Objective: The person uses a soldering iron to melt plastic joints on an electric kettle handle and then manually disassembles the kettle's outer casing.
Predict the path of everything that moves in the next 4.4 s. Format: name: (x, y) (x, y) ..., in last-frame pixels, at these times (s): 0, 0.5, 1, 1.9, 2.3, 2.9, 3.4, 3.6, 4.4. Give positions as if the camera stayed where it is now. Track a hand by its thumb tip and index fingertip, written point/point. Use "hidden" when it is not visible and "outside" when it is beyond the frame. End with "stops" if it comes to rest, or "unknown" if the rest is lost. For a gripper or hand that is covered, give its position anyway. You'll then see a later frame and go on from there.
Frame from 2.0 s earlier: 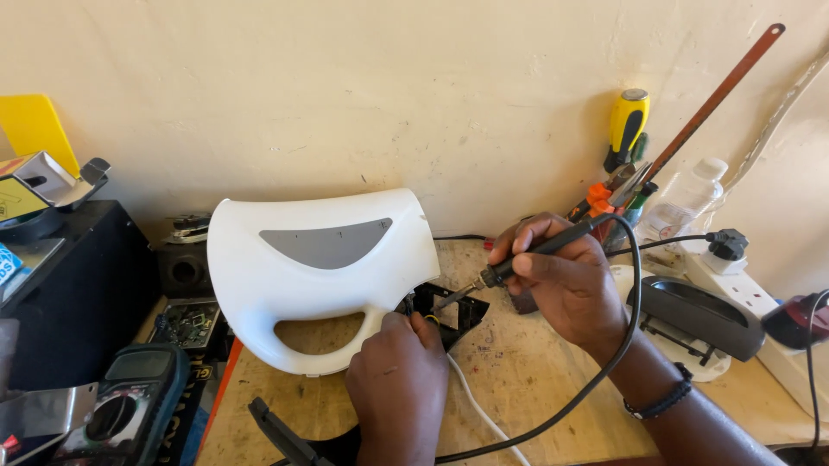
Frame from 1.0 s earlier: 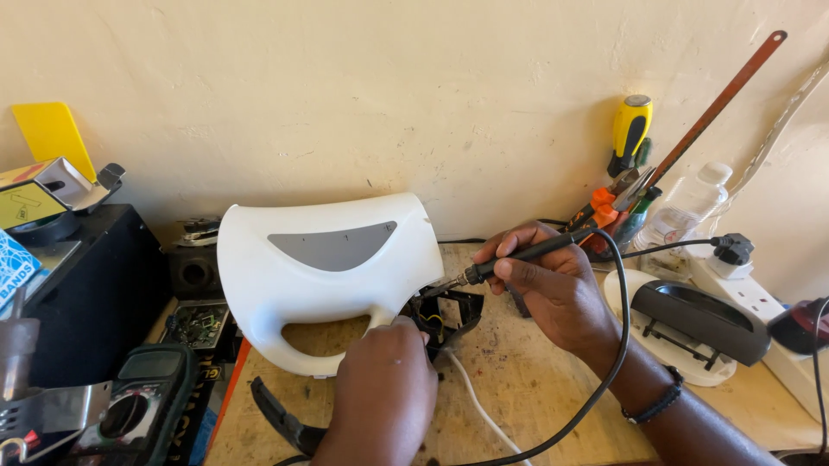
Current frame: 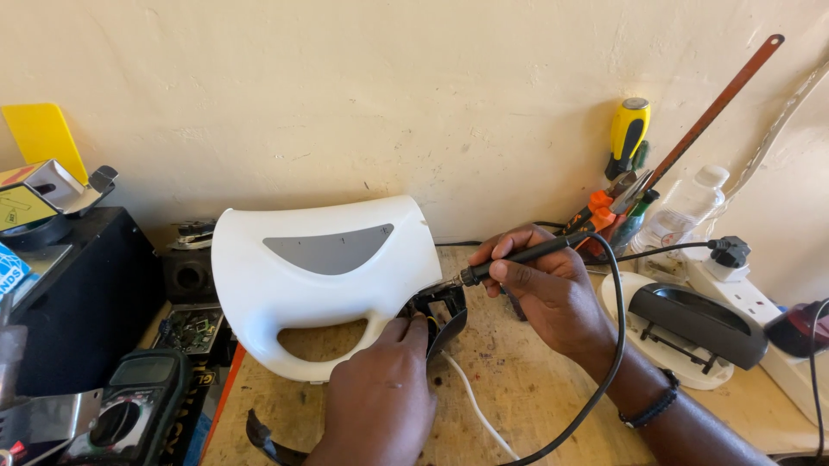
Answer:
black soldering iron: (510, 260) (538, 251) (504, 267) (495, 269) (493, 276) stops
right hand: (496, 268)/(500, 260) (537, 244)/(536, 241) (470, 280)/(480, 272) (460, 282)/(468, 276) (459, 287)/(466, 282) stops

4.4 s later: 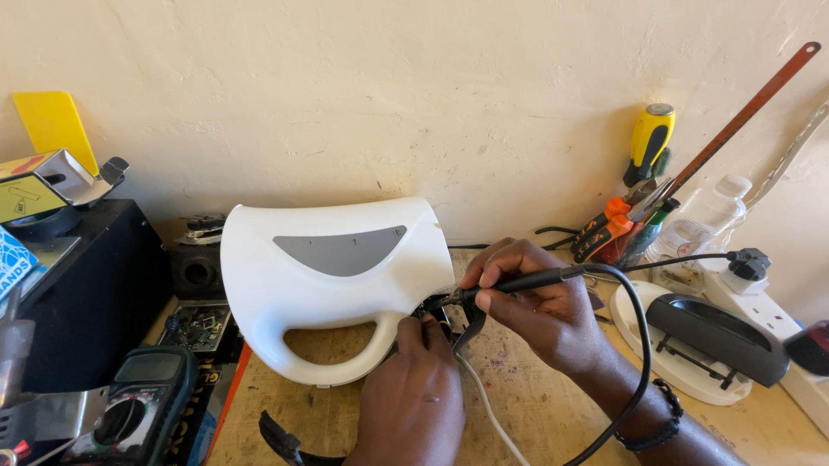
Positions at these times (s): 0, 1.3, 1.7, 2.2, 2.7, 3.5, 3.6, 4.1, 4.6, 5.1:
left hand: (427, 364)/(426, 319) (425, 370)/(426, 316) (427, 371)/(425, 315) (426, 371)/(427, 318) (426, 372)/(432, 335) (425, 375)/(431, 335) (426, 381)/(429, 329) (435, 393)/(426, 321) (441, 401)/(432, 328) (431, 386)/(432, 339)
right hand: (481, 295)/(488, 290) (494, 283)/(501, 277) (492, 282)/(501, 275) (493, 281)/(501, 274) (492, 283)/(499, 277) (483, 297)/(491, 289) stops

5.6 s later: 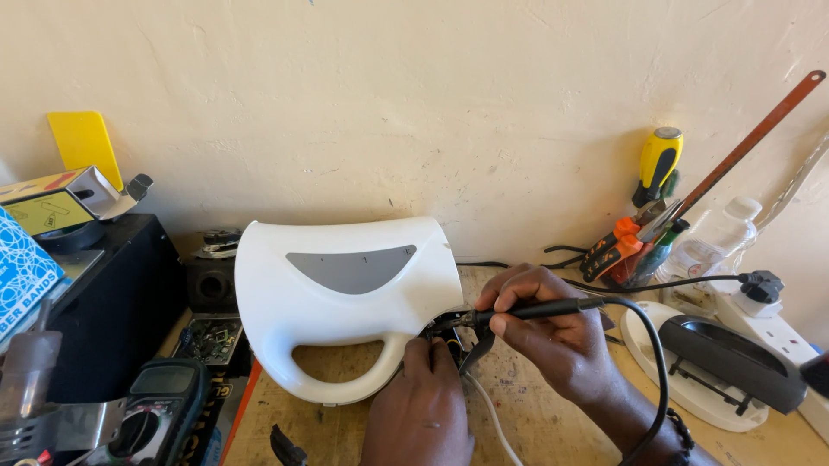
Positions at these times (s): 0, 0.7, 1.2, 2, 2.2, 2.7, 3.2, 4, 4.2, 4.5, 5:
left hand: (441, 407)/(440, 349) (443, 404)/(439, 345) (444, 403)/(439, 343) (445, 400)/(433, 336) stops
right hand: (497, 317)/(502, 312) (491, 331)/(499, 327) (492, 329)/(497, 329) (500, 323)/(500, 320) (497, 323)/(499, 320) (492, 327)/(495, 323) (497, 324)/(499, 319) (497, 322)/(500, 318) (496, 320)/(500, 315) (498, 320)/(501, 314) (490, 324)/(492, 321)

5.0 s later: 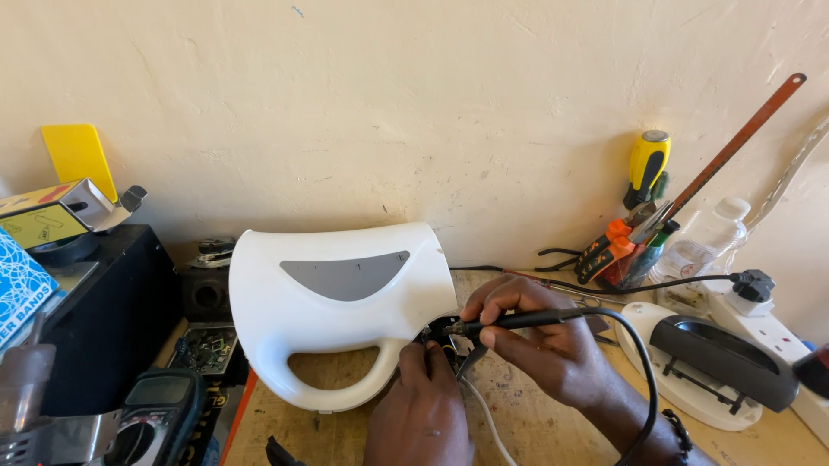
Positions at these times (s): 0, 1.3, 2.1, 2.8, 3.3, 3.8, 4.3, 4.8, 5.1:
black soldering iron: (513, 321) (519, 298) (513, 312) (522, 307) stops
left hand: (443, 401)/(428, 341) (441, 397)/(428, 340) (444, 406)/(427, 341) (440, 404)/(432, 345) (432, 359)/(424, 387) (427, 350)/(430, 379) stops
right hand: (484, 330)/(486, 326) (489, 316)/(504, 303) (486, 326)/(497, 321) (492, 323)/(507, 313) (491, 321)/(506, 311) stops

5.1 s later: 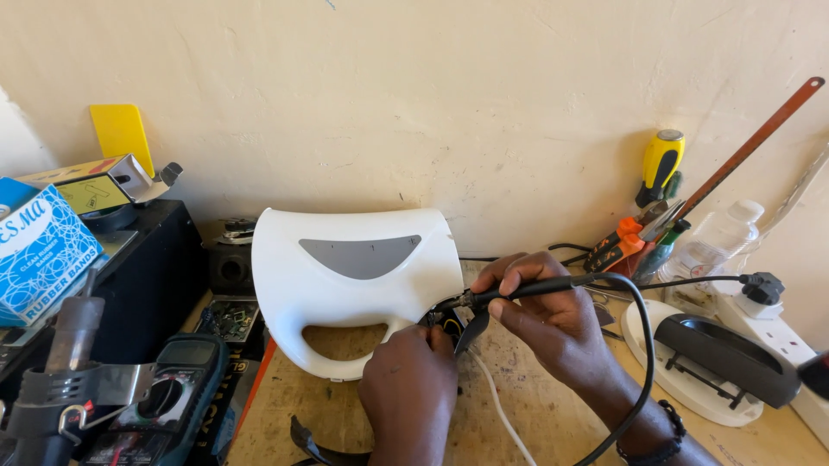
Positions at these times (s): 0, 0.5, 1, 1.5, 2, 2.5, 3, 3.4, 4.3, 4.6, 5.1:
right hand: (495, 302)/(508, 293) (495, 305)/(506, 298) (494, 308)/(506, 300) (493, 311)/(504, 305) (494, 313)/(500, 308) (494, 310)/(502, 304) stops

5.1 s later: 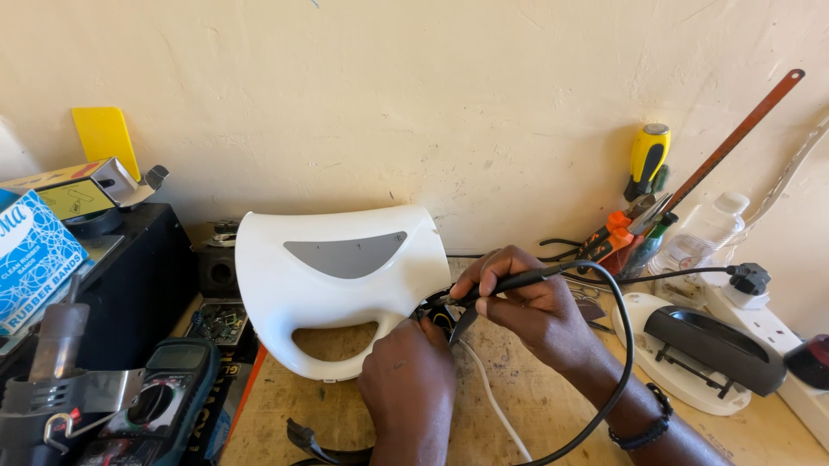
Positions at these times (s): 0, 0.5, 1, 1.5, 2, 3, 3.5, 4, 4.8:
black soldering iron: (506, 283) (506, 280) (506, 284) (510, 286) (513, 283) (511, 296) (510, 296) (510, 296) (601, 253)
right hand: (480, 301)/(490, 296) (480, 299)/(489, 293) (482, 306)/(490, 297) (484, 309)/(495, 295) (486, 308)/(496, 296) (484, 313)/(496, 307) (482, 311)/(492, 307) (483, 311)/(492, 306) (572, 258)/(601, 250)

